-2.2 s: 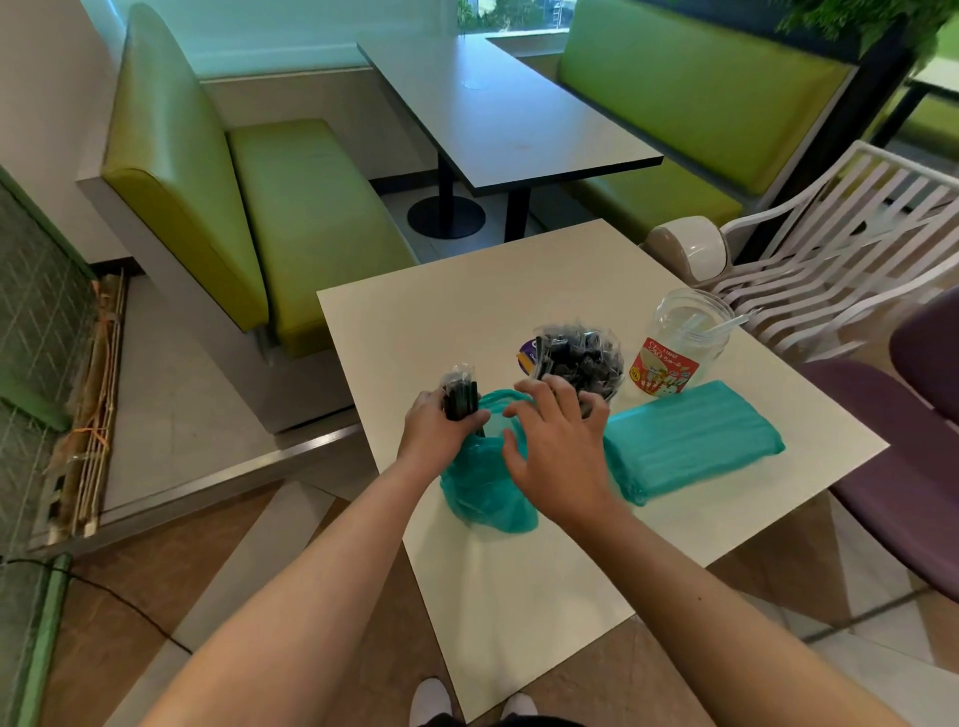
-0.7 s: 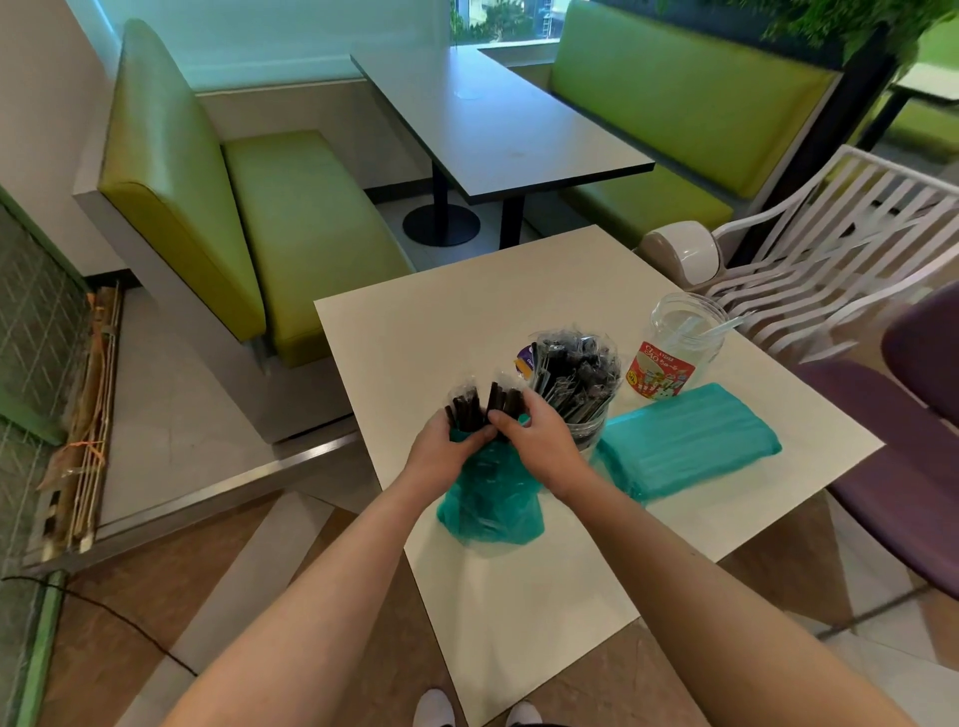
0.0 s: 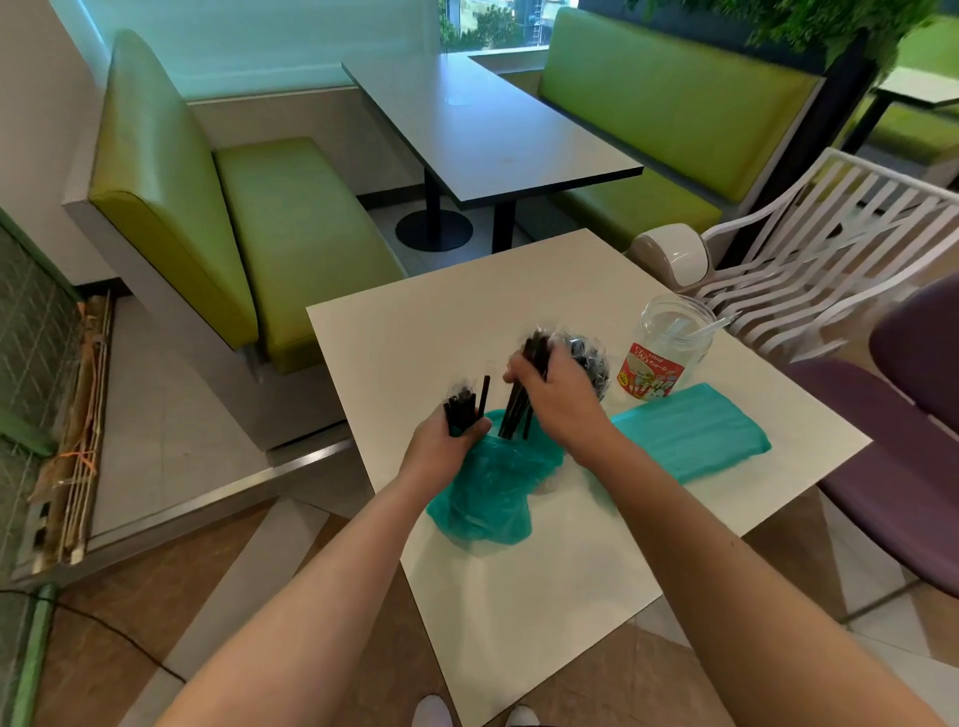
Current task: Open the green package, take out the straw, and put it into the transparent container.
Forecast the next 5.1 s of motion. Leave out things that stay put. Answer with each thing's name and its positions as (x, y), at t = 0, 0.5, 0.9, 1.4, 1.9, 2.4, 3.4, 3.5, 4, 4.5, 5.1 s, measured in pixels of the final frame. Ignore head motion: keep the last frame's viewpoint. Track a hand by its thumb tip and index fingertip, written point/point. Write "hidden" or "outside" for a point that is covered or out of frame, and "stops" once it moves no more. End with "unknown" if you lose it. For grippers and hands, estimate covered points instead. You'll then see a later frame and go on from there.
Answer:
bunch of wrapped black straws: (526, 385) (577, 315) (549, 374) (543, 371) (543, 375) (551, 380) hidden hidden hidden hidden hidden
bunch of wrapped black straws: (460, 411) (464, 408) (461, 408) (460, 407) (461, 406) (461, 408) (449, 411) (452, 411) (485, 410) (510, 400) (598, 312)
small bunch of wrapped black straws: hidden hidden hidden hidden hidden hidden hidden hidden (446, 416) (467, 403) (475, 398)
left hand: (487, 417)/(476, 406) (488, 415)/(474, 405) (486, 416)/(473, 406) (487, 414)/(472, 405) (488, 413)/(475, 405) (489, 415)/(475, 407) (479, 421)/(474, 413) (481, 421)/(467, 412) (478, 419)/(466, 416) (488, 408)/(485, 403) (496, 404)/(499, 398)
right hand: (512, 355)/(517, 358) (572, 263)/(580, 264) (531, 362)/(552, 328) (526, 380)/(532, 331) (531, 388)/(541, 334) (567, 361)/(563, 335) (483, 447)/(480, 416) (478, 445)/(475, 413) (475, 430)/(478, 416) (498, 411)/(495, 399) (590, 291)/(598, 281)

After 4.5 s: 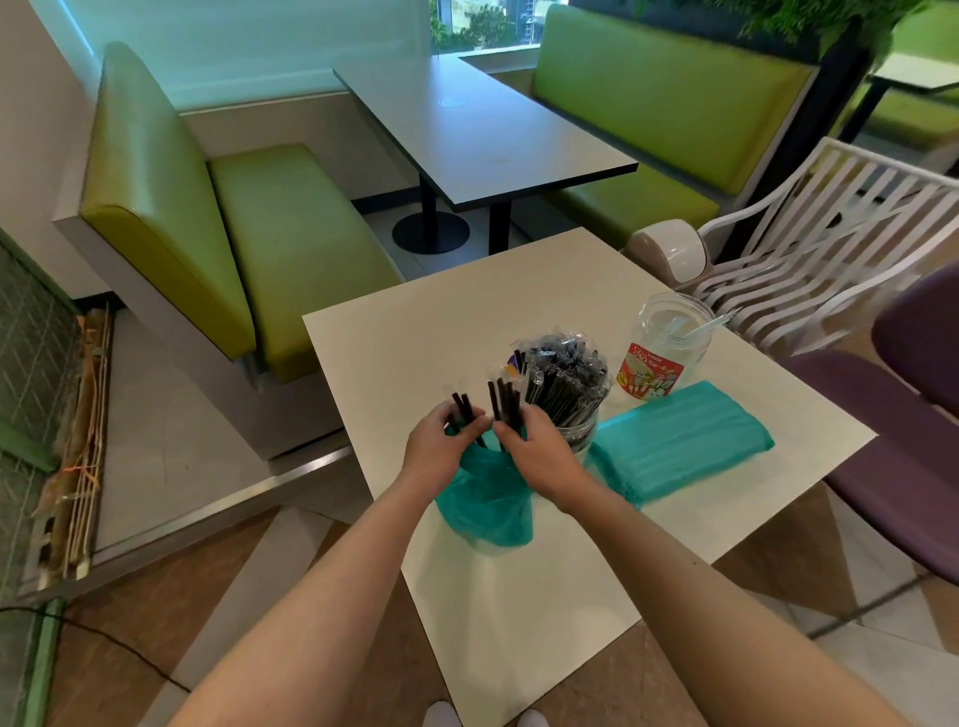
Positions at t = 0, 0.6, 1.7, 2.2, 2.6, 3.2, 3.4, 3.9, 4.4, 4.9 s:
opened green plastic package: (485, 495) (500, 477) (494, 479) (485, 490) (480, 496) (479, 496) (481, 489) (499, 477) (509, 480) (509, 480)
bunch of wrapped black straws: (506, 406) (591, 316) (537, 384) hidden hidden hidden hidden hidden hidden hidden
small bunch of wrapped black straws: (463, 411) (471, 405) (466, 413) (462, 416) (458, 424) (487, 420) (505, 407) (599, 317) (567, 377) (554, 382)
left hand: (484, 415)/(481, 410) (492, 410)/(495, 404) (482, 417)/(487, 405) (481, 421)/(483, 407) (473, 430)/(475, 415) (491, 428)/(481, 404) (472, 408)/(481, 405) (527, 398)/(513, 388) (544, 411)/(519, 371) (541, 409)/(518, 374)
right hand: (494, 418)/(491, 406) (581, 295)/(590, 284) (535, 354)/(539, 354) (509, 407)/(503, 399) (487, 447)/(483, 433) (484, 431)/(473, 426) (494, 412)/(491, 414) (594, 292)/(596, 286) (557, 384)/(573, 367) (551, 400)/(553, 372)

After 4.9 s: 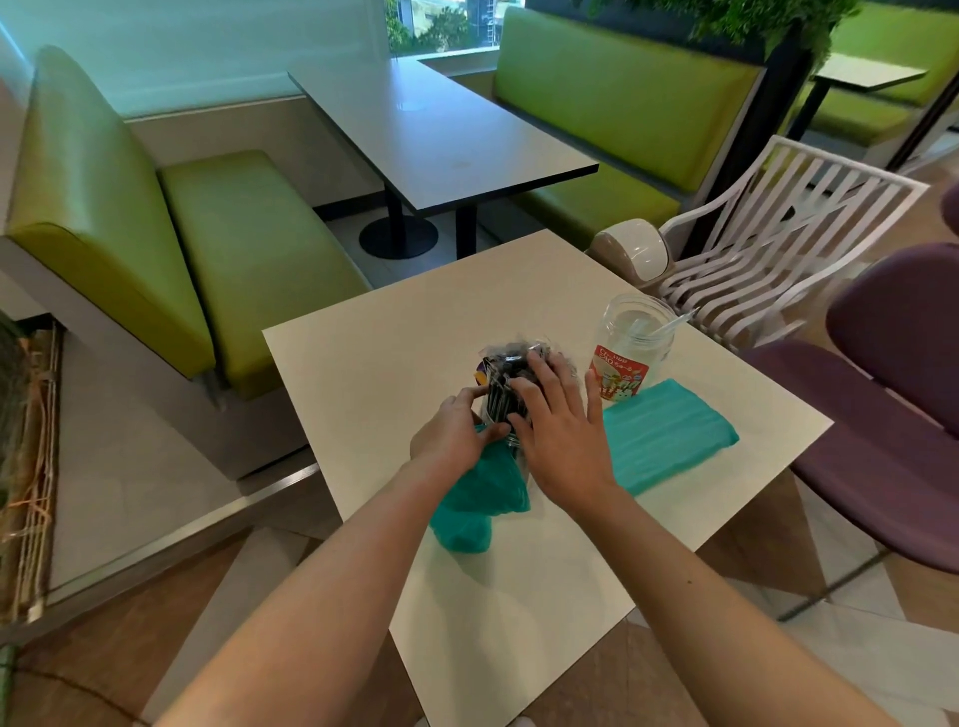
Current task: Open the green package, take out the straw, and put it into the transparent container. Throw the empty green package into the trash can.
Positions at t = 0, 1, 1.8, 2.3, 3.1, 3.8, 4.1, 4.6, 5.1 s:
opened green plastic package: (479, 493) (478, 496) (482, 495) (468, 505) (456, 539) (479, 534) (477, 522) (440, 546) (441, 561)
left hand: (508, 419)/(484, 384) (508, 424)/(482, 389) (510, 421)/(482, 380) (475, 427)/(469, 429) (457, 492)/(461, 471) (464, 547)/(459, 507) (461, 538)/(462, 521) (431, 526)/(431, 504) (421, 540)/(422, 511)
right hand: (516, 411)/(518, 382) (482, 368)/(480, 340) (509, 397)/(512, 346) (503, 466)/(508, 444) (449, 521)/(480, 495) (483, 506)/(505, 507) (489, 460)/(513, 432) (524, 463)/(517, 431) (440, 520)/(449, 499)

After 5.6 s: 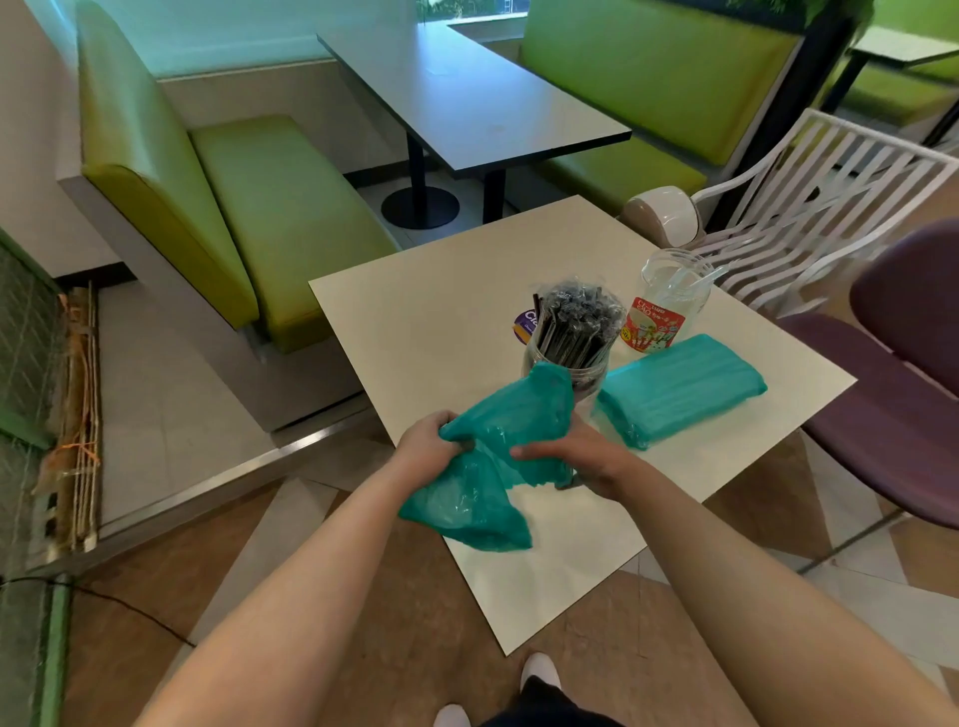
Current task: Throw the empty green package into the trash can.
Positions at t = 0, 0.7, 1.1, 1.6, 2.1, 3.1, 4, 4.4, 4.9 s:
opened green plastic package: (489, 460) (496, 462) (492, 470) (466, 459) (488, 438) (483, 470) (495, 469) (503, 463) (478, 445)
left hand: (470, 444)/(468, 433) (490, 467)/(477, 434) (484, 454)/(480, 438) (455, 440)/(445, 424) (463, 416)/(446, 414) (470, 440)/(459, 423) (463, 450)/(470, 427) (503, 451)/(473, 423) (481, 442)/(470, 446)
right hand: (513, 455)/(521, 419) (511, 399)/(512, 404) (558, 384)/(542, 380) (549, 424)/(546, 411) (517, 424)/(515, 399) (502, 463)/(498, 431) (497, 449)/(502, 421) (520, 438)/(513, 437) (471, 465)/(493, 410)

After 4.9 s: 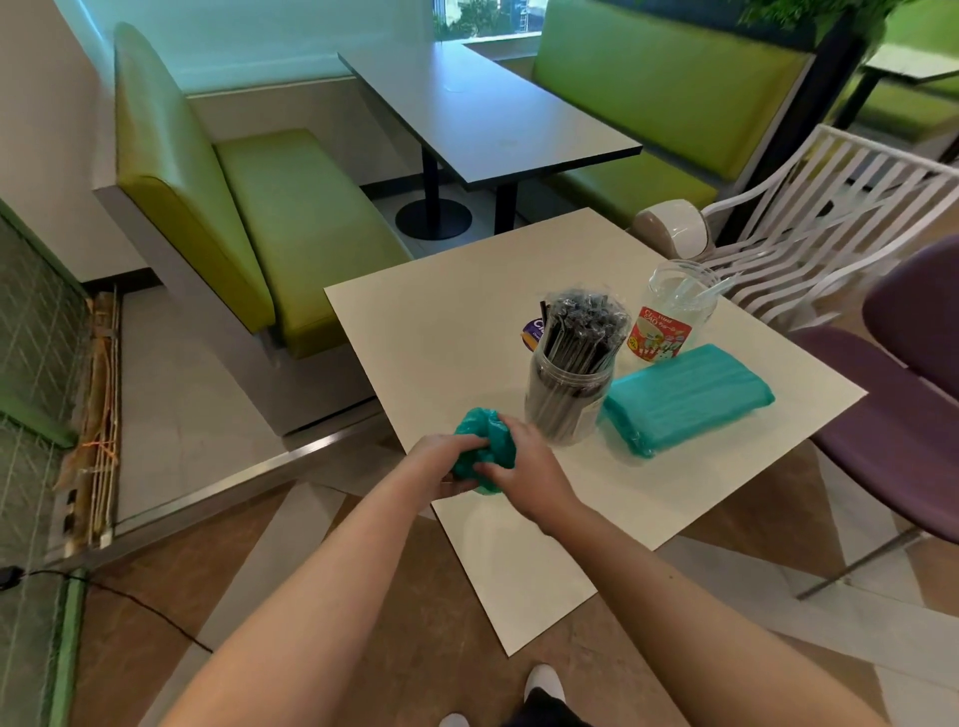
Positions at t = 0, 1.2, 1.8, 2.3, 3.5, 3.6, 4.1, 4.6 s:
opened green plastic package: (484, 447) (741, 456) (853, 416) (832, 310) (696, 238) (688, 242) hidden hidden
left hand: (487, 443)/(477, 448) (753, 444)/(721, 439) (829, 412)/(816, 397) (831, 299)/(819, 304) (682, 232)/(657, 222) (677, 236)/(656, 223) (681, 240)/(664, 232) (725, 255)/(714, 262)
right hand: (476, 466)/(499, 413) (763, 450)/(750, 437) (867, 422)/(876, 374) (849, 309)/(841, 295) (704, 231)/(699, 230) (700, 234)/(693, 233) (693, 243)/(684, 244) (737, 261)/(729, 262)

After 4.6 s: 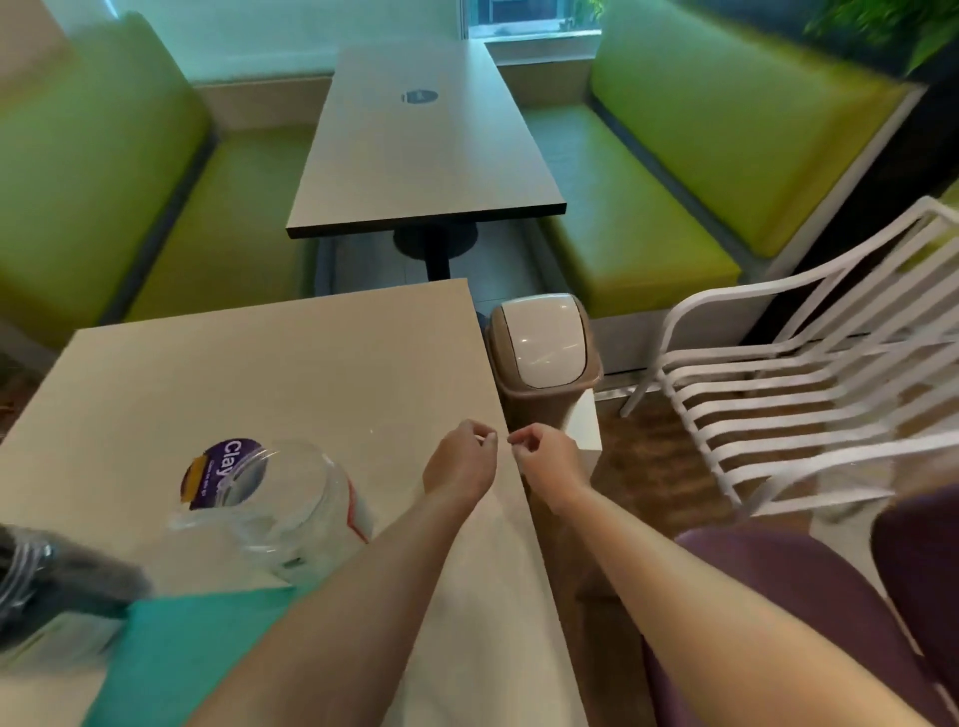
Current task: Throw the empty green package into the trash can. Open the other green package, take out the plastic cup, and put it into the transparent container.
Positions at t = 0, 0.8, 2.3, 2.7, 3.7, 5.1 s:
full green plastic package: (195, 660) (195, 660) (214, 699) (139, 696) (54, 704) outside
left hand: (490, 429)/(486, 431) (282, 657)/(289, 652) (125, 693)/(135, 657) (82, 640)/(80, 608) (49, 630)/(64, 541) (46, 655)/(48, 599)
right hand: (515, 442)/(508, 438) (352, 664)/(355, 667) (188, 719)/(215, 655) outside/(129, 653) (63, 612)/(75, 567) (50, 603)/(67, 595)

